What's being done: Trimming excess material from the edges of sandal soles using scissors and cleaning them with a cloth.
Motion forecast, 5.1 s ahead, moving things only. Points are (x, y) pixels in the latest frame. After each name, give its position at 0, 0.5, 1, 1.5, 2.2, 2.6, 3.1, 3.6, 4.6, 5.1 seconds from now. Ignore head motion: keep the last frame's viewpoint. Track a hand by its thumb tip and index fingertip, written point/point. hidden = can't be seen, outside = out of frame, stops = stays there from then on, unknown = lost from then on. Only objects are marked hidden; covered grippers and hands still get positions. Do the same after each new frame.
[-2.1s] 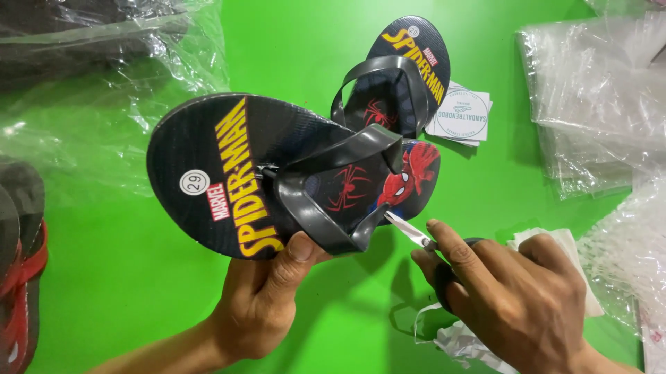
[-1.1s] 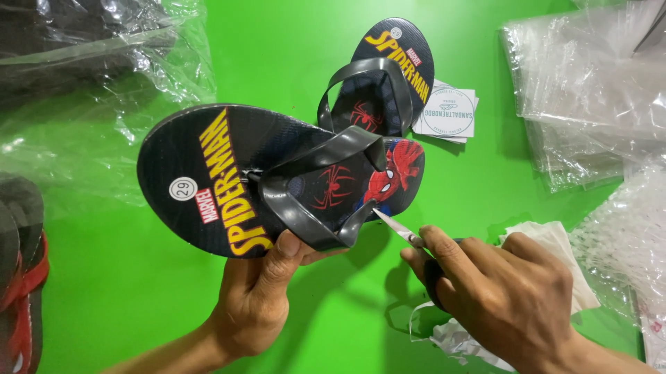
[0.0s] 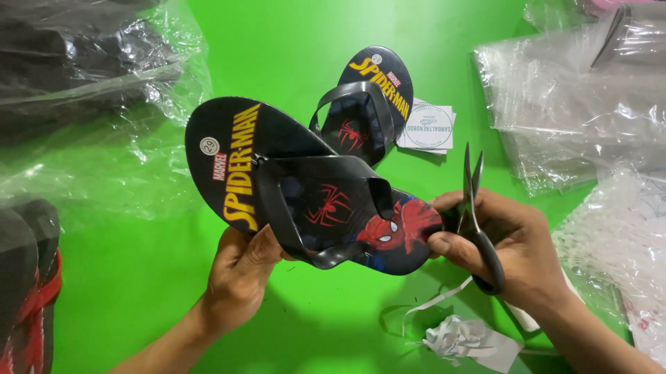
black Spider-Man flip-flop: (310, 192) (299, 183) (279, 185) (274, 176) (286, 146) stops
black Spider-Man flip-flop: (362, 114) (362, 114) (352, 125) (404, 128) (398, 218) (374, 205) (391, 211) (395, 217) (338, 178) (337, 188)
black-handled scissors: (469, 213) (446, 231) (419, 110) (483, 79) (498, 186) (515, 187) (492, 180) (498, 190) (429, 200) (419, 235)
left hand: (282, 230)/(309, 210) (243, 194)/(265, 152) (214, 174)/(247, 170) (216, 166)/(241, 161) (362, 311)/(361, 227) (338, 269)/(338, 226) (346, 272)/(347, 229) (349, 277)/(354, 232) (315, 236)/(327, 190) (325, 242)/(344, 216)
right hand: (433, 244)/(431, 213) (409, 261)/(415, 240) (376, 132)/(402, 95) (439, 106)/(450, 77) (432, 208)/(450, 183) (443, 218)/(462, 176) (447, 221)/(457, 181) (446, 230)/(455, 193) (393, 255)/(388, 193) (378, 288)/(375, 209)

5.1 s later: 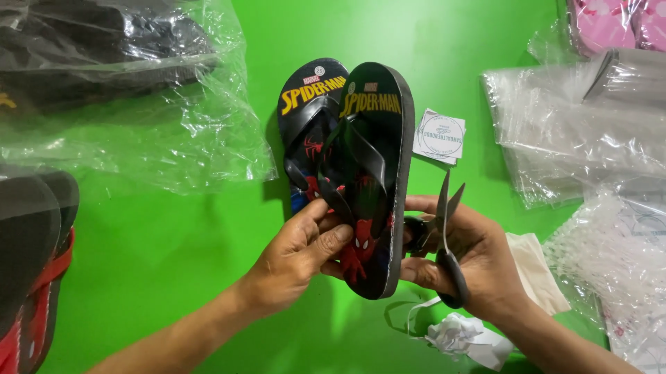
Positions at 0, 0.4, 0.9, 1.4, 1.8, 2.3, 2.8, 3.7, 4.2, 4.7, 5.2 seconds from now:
black Spider-Man flip-flop: (310, 140) (310, 140) (310, 140) (310, 140) (310, 140) (310, 140) (310, 140) (310, 140) (310, 140) (317, 139) (328, 82)
black Spider-Man flip-flop: (373, 179) (378, 185) (311, 187) (264, 261) (264, 258) (404, 124) (398, 128) (390, 137) (390, 137) (384, 128) (408, 49)
black-handled scissors: (441, 229) (441, 230) (425, 289) (416, 326) (413, 307) (484, 161) (472, 158) (538, 172) (535, 187) stops
white cloth: (536, 272) (536, 272) (536, 272) (536, 272) (536, 272) (536, 272) (536, 272) (536, 272) (554, 331) (456, 227) (277, 286)
left hand: (350, 232)/(364, 211) (352, 234)/(366, 220) (313, 232)/(351, 201) (296, 229)/(340, 201) (280, 247)/(341, 216) (325, 214)/(318, 169) (314, 201)/(296, 150) (338, 228)/(317, 190) (378, 176)/(353, 133) (358, 108)/(341, 90) (328, 67)/(330, 56)
right hand: (401, 275)/(399, 204) (403, 278)/(399, 210) (384, 322)/(387, 252) (375, 321)/(385, 294) (368, 317)/(385, 266) (450, 185)/(450, 167) (435, 174)/(441, 158) (544, 205)/(552, 178) (509, 310)/(533, 257) (463, 210)/(457, 178) (346, 290)/(318, 268)

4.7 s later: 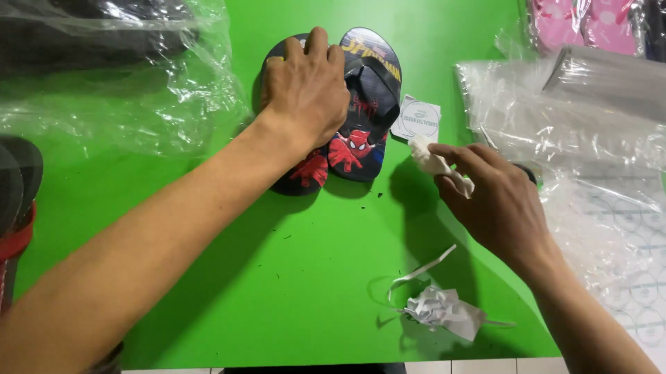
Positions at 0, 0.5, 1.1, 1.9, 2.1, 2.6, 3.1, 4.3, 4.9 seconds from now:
black Spider-Man flip-flop: (300, 114) (309, 58) (345, 55) (319, 66) (308, 69) (283, 100) (291, 82) stops
black Spider-Man flip-flop: (366, 104) (389, 27) (438, 2) (396, 34) (389, 50) (361, 97) (356, 65) stops
white cloth: (439, 166) (299, 236) (258, 179) (334, 171) (301, 263) (363, 179) (391, 165) (396, 176) (416, 182)
white label with round logo: (418, 119) (418, 119) (418, 119) (362, 226) (318, 304) (305, 331) hidden hidden (447, 116)
left hand: (341, 82)/(324, 64) (312, 41)/(314, 31) (272, 51)/(276, 46) (343, 19)/(352, 19) (340, 24)/(347, 33) (350, 79)/(336, 88) (333, 332)/(331, 313) (372, 352)/(334, 332) (431, 114)/(447, 100)
right hand: (440, 180)/(434, 149) (330, 254)/(302, 232) (287, 184)/(267, 175) (352, 198)/(338, 183) (334, 261)/(315, 247) (387, 194)/(370, 182) (413, 182)/(398, 166) (418, 200)/(405, 178) (437, 202)/(423, 182)

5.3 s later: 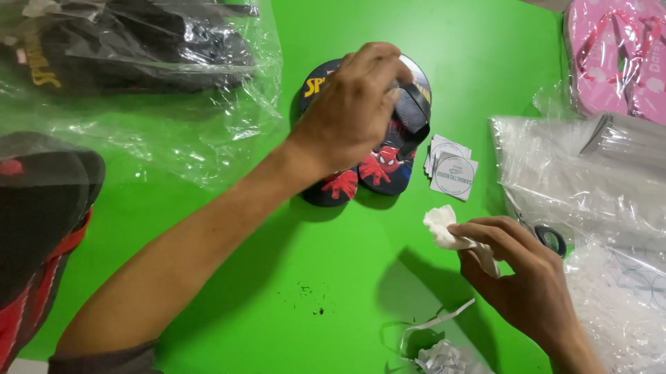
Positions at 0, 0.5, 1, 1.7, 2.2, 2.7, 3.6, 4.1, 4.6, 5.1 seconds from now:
black Spider-Man flip-flop: (328, 130) (328, 130) (328, 130) (321, 140) (319, 141) (313, 136) (320, 129) (341, 110) stops
white cloth: (445, 228) (333, 121) (384, 133) (350, 116) (342, 122) (329, 77) (404, 99) (375, 191) (413, 79) (421, 52)
left hand: (396, 94)/(408, 83) (323, 101)/(333, 79) (372, 147)/(331, 75) (306, 135)/(320, 99) (320, 135)/(320, 101) (320, 178)/(323, 142) (334, 158)/(339, 130) (382, 130)/(361, 123) (396, 145)/(360, 123) (392, 144)/(359, 121)
right hand: (462, 256)/(454, 229) (345, 151)/(337, 129) (397, 157)/(389, 139) (363, 140)/(353, 116) (363, 142)/(342, 137) (344, 64)/(333, 63) (422, 101)/(409, 92) (403, 207)/(391, 211) (430, 91)/(425, 85) (433, 45)/(422, 47)

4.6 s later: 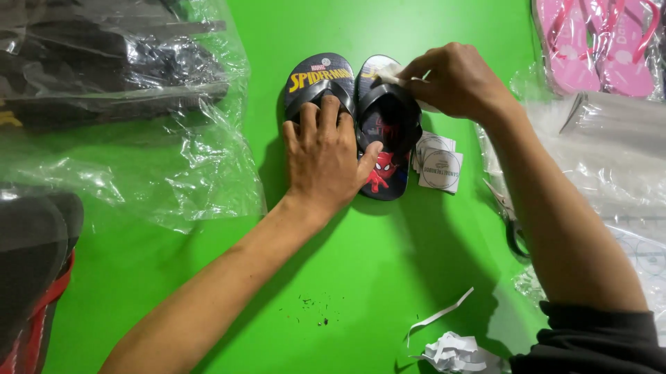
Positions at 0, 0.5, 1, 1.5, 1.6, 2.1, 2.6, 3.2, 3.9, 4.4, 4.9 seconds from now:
white cloth: (391, 76) (396, 46) (418, 251) (440, 277) stops
clear bag of white tag fasteners: (594, 279) (594, 279) (594, 279) (594, 279) (594, 279) (622, 289) (484, 260) (345, 189) (319, 175) (354, 204) (367, 207)
left hand: (381, 145)/(343, 127) (377, 145)/(341, 125) (386, 138)/(345, 120) (398, 182)/(362, 163) (400, 197)/(371, 171) (419, 227)/(404, 193) (430, 253)/(425, 220) (324, 218)/(329, 188) (295, 207)/(303, 193) (314, 225)/(316, 226) (326, 234)/(331, 226)
right hand: (409, 86)/(404, 80) (407, 39)/(396, 41) (439, 243)/(424, 240) (613, 260)/(630, 233) (618, 278)/(631, 246) outside (511, 221)/(500, 201) (410, 228)/(430, 208) (485, 182)/(493, 180) (459, 197)/(439, 186) (428, 212)/(426, 198)

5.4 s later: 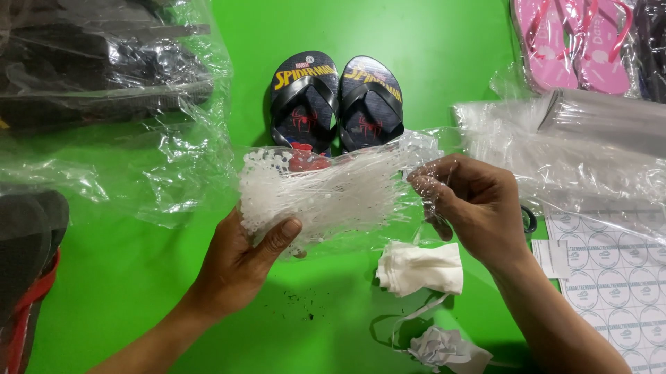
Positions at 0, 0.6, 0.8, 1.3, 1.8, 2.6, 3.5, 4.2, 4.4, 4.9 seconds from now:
clear bag of white tag fasteners: (325, 195) (314, 189) (318, 190) (311, 188) (303, 183) (225, 319) (171, 248) stops
single white tag fastener: (406, 181) (429, 168) (404, 175) (408, 178) (489, 143) (508, 116) (478, 109) (458, 128) (448, 133) (438, 131)
clear plastic bag of black sandals: (104, 73) (104, 73) (104, 73) (104, 73) (104, 73) (104, 73) (104, 73) (74, 73) (49, 54) (58, 42)
left hand: (295, 222)/(296, 230) (281, 214)/(257, 254) (283, 215)/(258, 252) (264, 209)/(248, 253) (259, 204)/(246, 246) (165, 318)/(168, 284) (135, 329)/(49, 281) (111, 103)/(161, 38) (54, 65)/(132, 42) (49, 112)/(85, 36)
right hand: (422, 185)/(416, 186) (466, 163)/(461, 168) (442, 182)/(438, 181) (455, 177)/(451, 177) (520, 146)/(519, 153) (532, 119)/(532, 124) (519, 128)/(518, 129) (504, 132)/(505, 138) (499, 133)/(497, 139) (495, 132)/(493, 137)

